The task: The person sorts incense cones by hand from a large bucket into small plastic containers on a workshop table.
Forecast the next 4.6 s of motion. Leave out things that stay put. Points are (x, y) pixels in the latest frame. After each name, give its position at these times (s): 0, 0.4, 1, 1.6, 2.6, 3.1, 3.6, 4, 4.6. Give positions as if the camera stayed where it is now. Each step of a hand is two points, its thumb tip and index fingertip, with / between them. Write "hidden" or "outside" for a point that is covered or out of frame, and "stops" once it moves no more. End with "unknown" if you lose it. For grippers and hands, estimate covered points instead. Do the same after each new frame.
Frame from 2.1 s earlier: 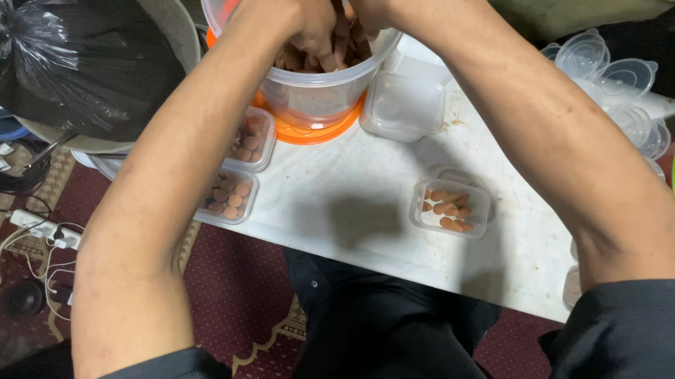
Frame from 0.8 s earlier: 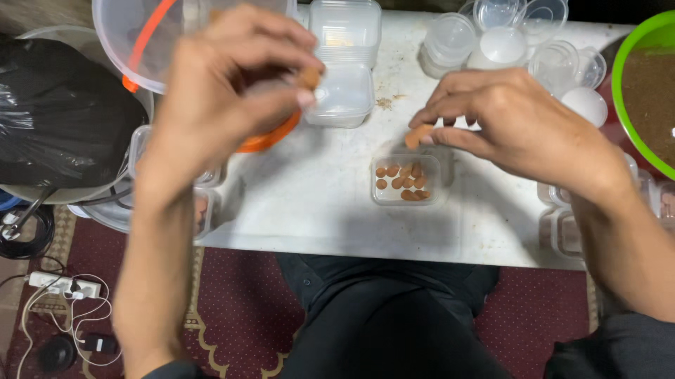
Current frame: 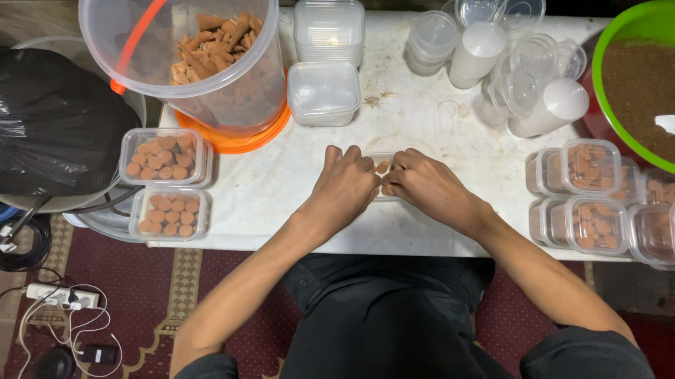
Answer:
brown incense cone: (388, 188) (390, 190) (389, 189) (388, 186) (399, 176) hidden hidden hidden hidden
left hand: (373, 190)/(373, 187) (373, 188)/(373, 182) (374, 188)/(370, 175) (368, 188)/(370, 169) (368, 184)/(372, 171) (366, 180)/(369, 180) (364, 181)/(368, 180) (367, 182)/(371, 175) (366, 183)/(374, 176)
right hand: (392, 189)/(393, 186) (394, 193)/(398, 189) (392, 193)/(398, 193) (390, 192)/(391, 190) (398, 177)/(396, 171) (389, 179)/(392, 182) (390, 179)/(396, 184) (396, 178)/(395, 170) (397, 184)/(397, 180)

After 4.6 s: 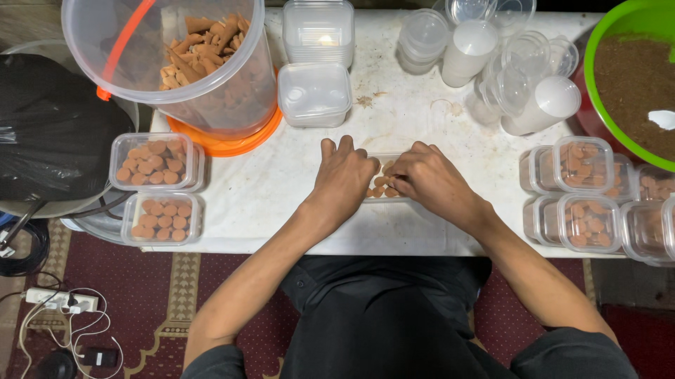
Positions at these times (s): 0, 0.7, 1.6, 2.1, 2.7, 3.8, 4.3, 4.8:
left hand: (358, 185)/(367, 177) (374, 178)/(373, 178) (366, 175)/(368, 170) (334, 201)/(337, 183) (151, 30)/(145, 24) (222, 81)/(213, 84) (200, 93)/(200, 80) (216, 93)/(211, 63)
right hand: (389, 184)/(389, 181) (391, 185)/(393, 185) (406, 155)/(404, 152) (384, 160)/(379, 142) (209, 36)/(204, 36) (246, 77)/(242, 61) (247, 68)/(242, 55) (246, 49)/(250, 24)

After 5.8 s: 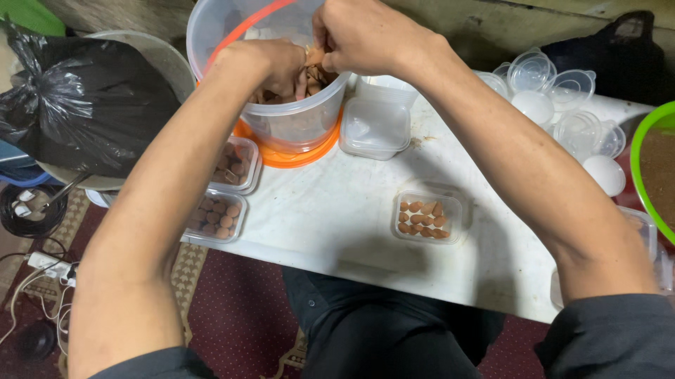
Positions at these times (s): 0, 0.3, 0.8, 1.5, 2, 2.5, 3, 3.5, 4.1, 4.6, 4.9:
brown incense cone: (315, 56) (378, 54) (473, 202) (449, 216) (445, 215) (442, 213) (445, 213) (447, 213) (448, 211) hidden hidden
brown incense cone: hidden hidden (415, 195) (432, 208) (430, 211) hidden hidden hidden hidden hidden hidden
left hand: (284, 96)/(296, 102) (297, 61)/(305, 65) (424, 185)/(432, 172) (433, 216)/(440, 205) (433, 217)/(439, 211) (435, 221)/(436, 214) (436, 219)/(439, 213) (434, 216)/(437, 214) stops
right hand: (334, 64)/(329, 56) (400, 65)/(384, 52) (480, 206)/(483, 189) (448, 219)/(449, 209) (445, 219)/(446, 211) (444, 214)/(446, 207) (448, 215)/(449, 208) (449, 217)/(450, 211) (448, 217)/(449, 210) (448, 217)/(445, 210) (446, 218)/(441, 210)

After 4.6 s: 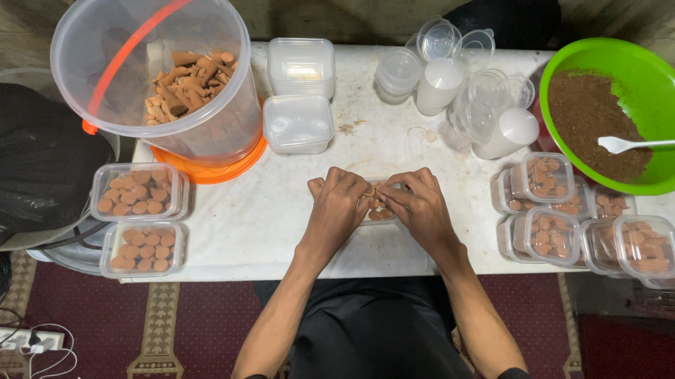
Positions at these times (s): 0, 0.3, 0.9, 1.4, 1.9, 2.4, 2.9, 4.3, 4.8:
brown incense cone: hidden hidden hidden hidden hidden hidden hidden (177, 76) (216, 51)
brown incense cone: hidden hidden hidden hidden hidden hidden hidden (159, 60) (185, 22)
left hand: (368, 199)/(369, 194) (367, 197)/(368, 197) (371, 195)/(370, 195) (371, 194)/(371, 191) (341, 187)/(350, 180) (87, 79)/(111, 59) (152, 119)/(146, 107) (149, 89)/(156, 76) (203, 53)/(182, 37)
right hand: (382, 196)/(378, 191) (379, 198)/(373, 191) (383, 194)/(381, 189) (385, 191)/(381, 188) (387, 176)/(385, 167) (222, 59)/(224, 59) (210, 120)/(208, 123) (194, 78)/(204, 79) (216, 70)/(216, 62)

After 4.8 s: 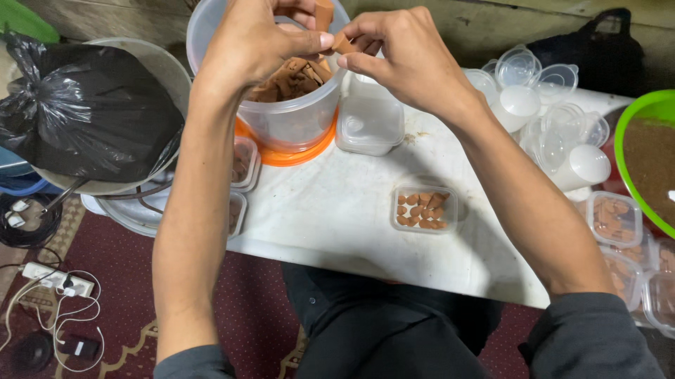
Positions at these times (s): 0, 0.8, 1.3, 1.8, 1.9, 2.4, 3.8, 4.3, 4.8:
brown incense cone: (343, 44) (448, 196) (421, 203) (419, 205) (419, 203) hidden hidden hidden hidden
brown incense cone: (324, 15) (413, 190) (410, 199) hidden hidden hidden hidden hidden hidden
left hand: (328, 45)/(318, 27) (413, 200)/(424, 181) (403, 208)/(411, 196) (402, 206)/(409, 197) (402, 204)/(407, 196) (398, 204)/(404, 192) (406, 203)/(403, 197) (404, 201)/(398, 197) (401, 200)/(400, 199)
right hand: (339, 60)/(339, 53) (449, 199)/(447, 182) (422, 207)/(422, 195) (422, 210)/(421, 198) (421, 209)/(420, 198) (412, 200)/(411, 195) (423, 201)/(421, 196) (425, 205)/(422, 200) (421, 204)/(422, 204)

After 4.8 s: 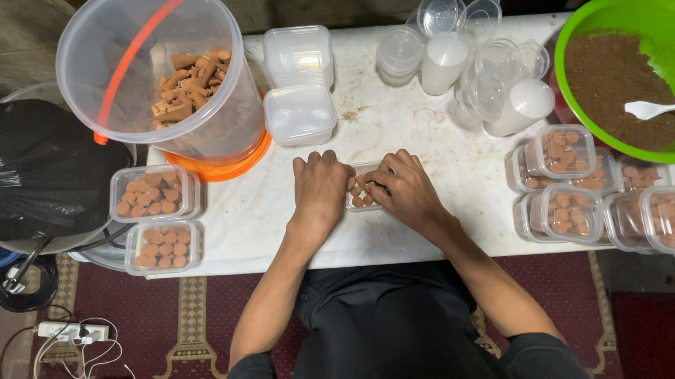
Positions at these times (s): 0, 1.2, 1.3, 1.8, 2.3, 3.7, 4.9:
right hand: (369, 185)/(371, 184) (382, 172)/(377, 164) (394, 163)/(388, 157) (389, 170)/(385, 165) (362, 187)/(363, 185) (366, 182)/(362, 177) (363, 186)/(364, 184)

